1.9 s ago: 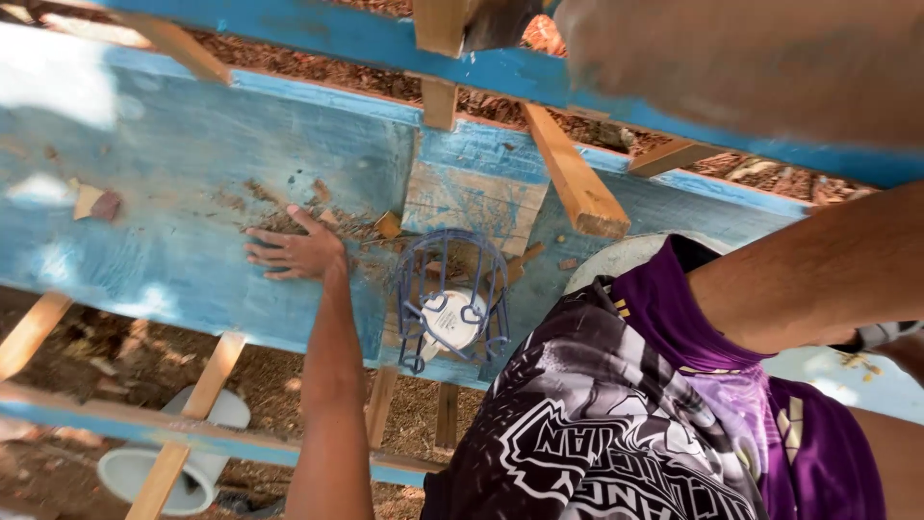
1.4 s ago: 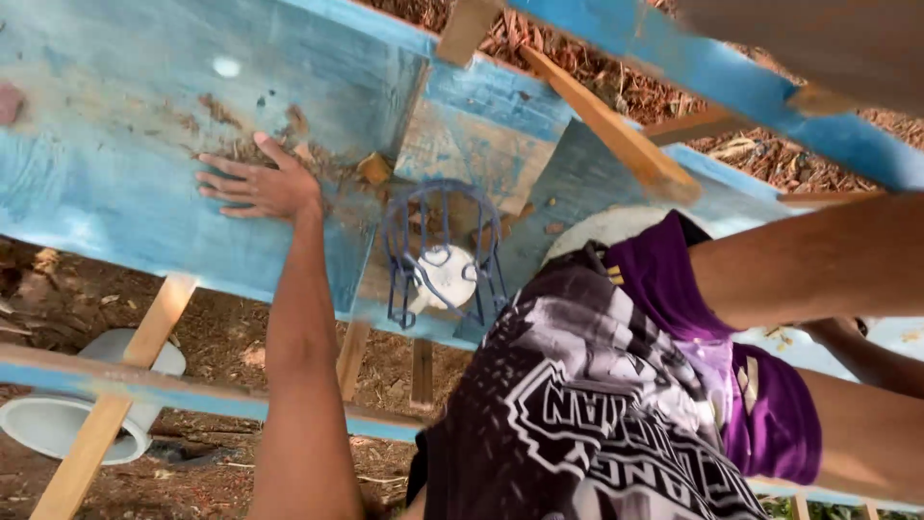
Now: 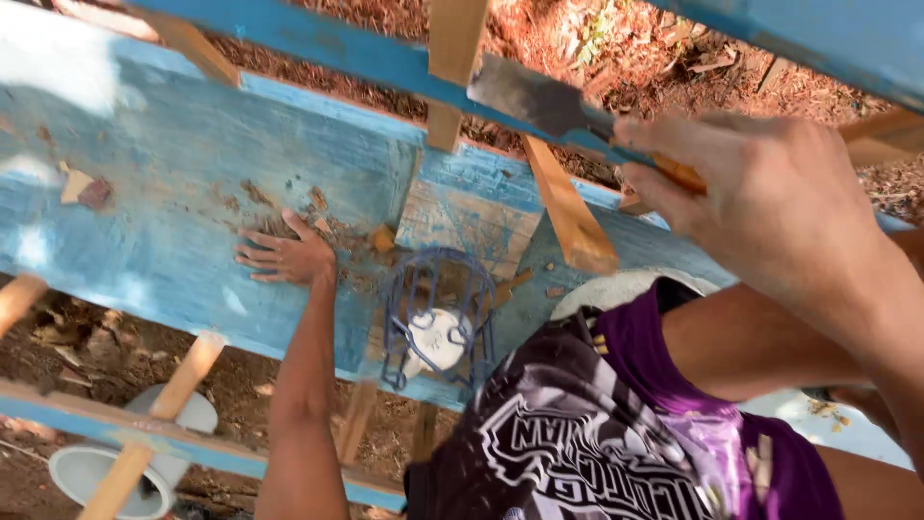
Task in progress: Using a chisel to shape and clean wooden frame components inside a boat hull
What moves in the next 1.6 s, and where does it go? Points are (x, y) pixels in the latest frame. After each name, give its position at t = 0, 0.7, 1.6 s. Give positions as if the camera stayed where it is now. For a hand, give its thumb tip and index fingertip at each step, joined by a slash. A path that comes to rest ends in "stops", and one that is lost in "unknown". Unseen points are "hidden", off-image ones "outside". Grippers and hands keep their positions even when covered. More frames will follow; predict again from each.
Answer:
chisel with teal and orange handle: (585, 118) (654, 104) (685, 46)
right hand: (632, 169)/(631, 132) (661, 174)/(703, 187) (691, 91)/(682, 93)

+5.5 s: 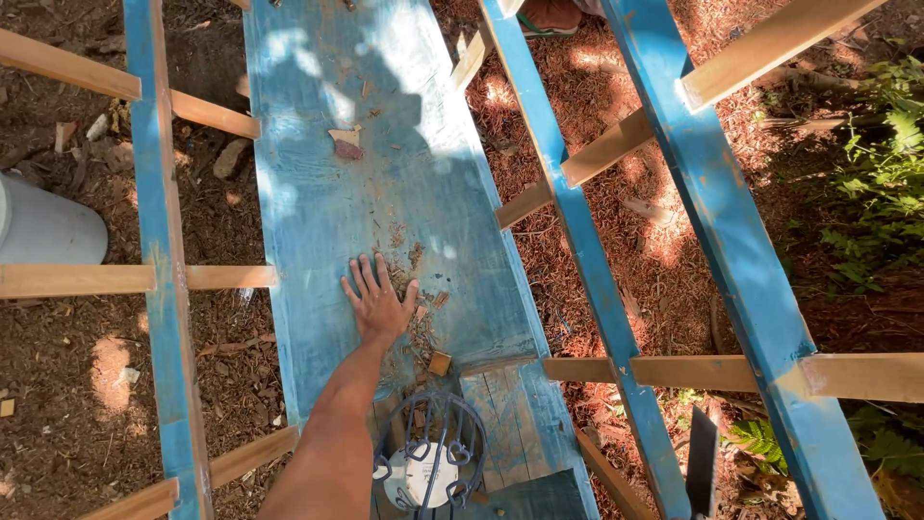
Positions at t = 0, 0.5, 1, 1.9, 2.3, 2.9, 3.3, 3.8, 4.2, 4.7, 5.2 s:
chisel with teal and orange handle: hidden hidden outside (595, 299) outside outside outside outside outside outside outside
left hand: (415, 283)/(378, 259) (417, 284)/(379, 259) (419, 283)/(380, 259) (421, 282)/(383, 255) (397, 287)/(357, 265) (438, 267)/(407, 241) (431, 261)/(405, 242) (434, 274)/(416, 243) (430, 292)/(417, 259) stops

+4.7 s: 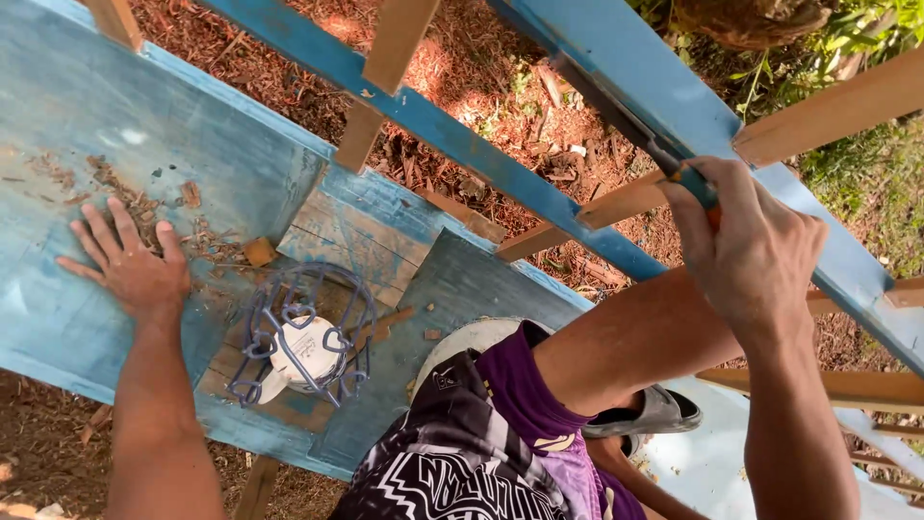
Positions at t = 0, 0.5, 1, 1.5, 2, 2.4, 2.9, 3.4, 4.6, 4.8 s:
chisel with teal and orange handle: (650, 147) (647, 142) (633, 127) (590, 91) (633, 126) (627, 120) (564, 70) (555, 54) outside outside
right hand: (669, 184)/(692, 175) (670, 183)/(693, 173) (655, 168)/(677, 153) (615, 133)/(635, 123) (655, 170)/(679, 159) (643, 159)/(669, 151) (579, 107)/(616, 97) (581, 101)/(607, 87) outside outside

